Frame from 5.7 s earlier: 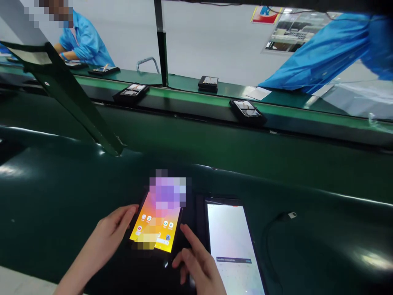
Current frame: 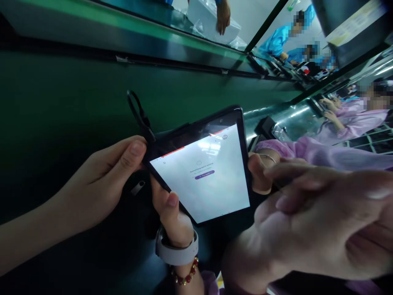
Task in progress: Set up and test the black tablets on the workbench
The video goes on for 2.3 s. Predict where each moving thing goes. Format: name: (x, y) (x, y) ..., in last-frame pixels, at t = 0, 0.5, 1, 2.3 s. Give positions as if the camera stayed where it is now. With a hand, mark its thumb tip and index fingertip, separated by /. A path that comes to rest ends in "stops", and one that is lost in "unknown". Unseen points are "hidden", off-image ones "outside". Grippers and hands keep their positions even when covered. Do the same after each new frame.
black tablet with white screen and purple button: hidden hidden (202, 170) (221, 169)

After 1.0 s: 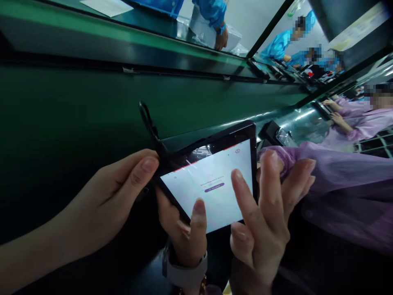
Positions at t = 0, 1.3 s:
black tablet with white screen and purple button: (210, 182) (229, 181)
left hand: (155, 157)/(148, 189) (160, 156)/(161, 180)
right hand: (238, 231)/(235, 177) (157, 195)/(149, 150)

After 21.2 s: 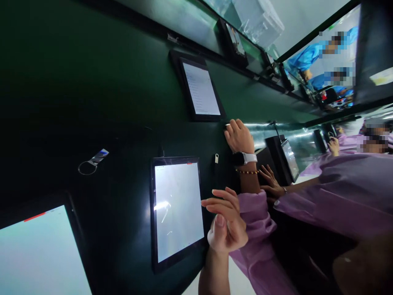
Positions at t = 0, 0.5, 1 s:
left hand: (209, 203)/(215, 203) (195, 210)/(207, 213) (226, 207)/(211, 212)

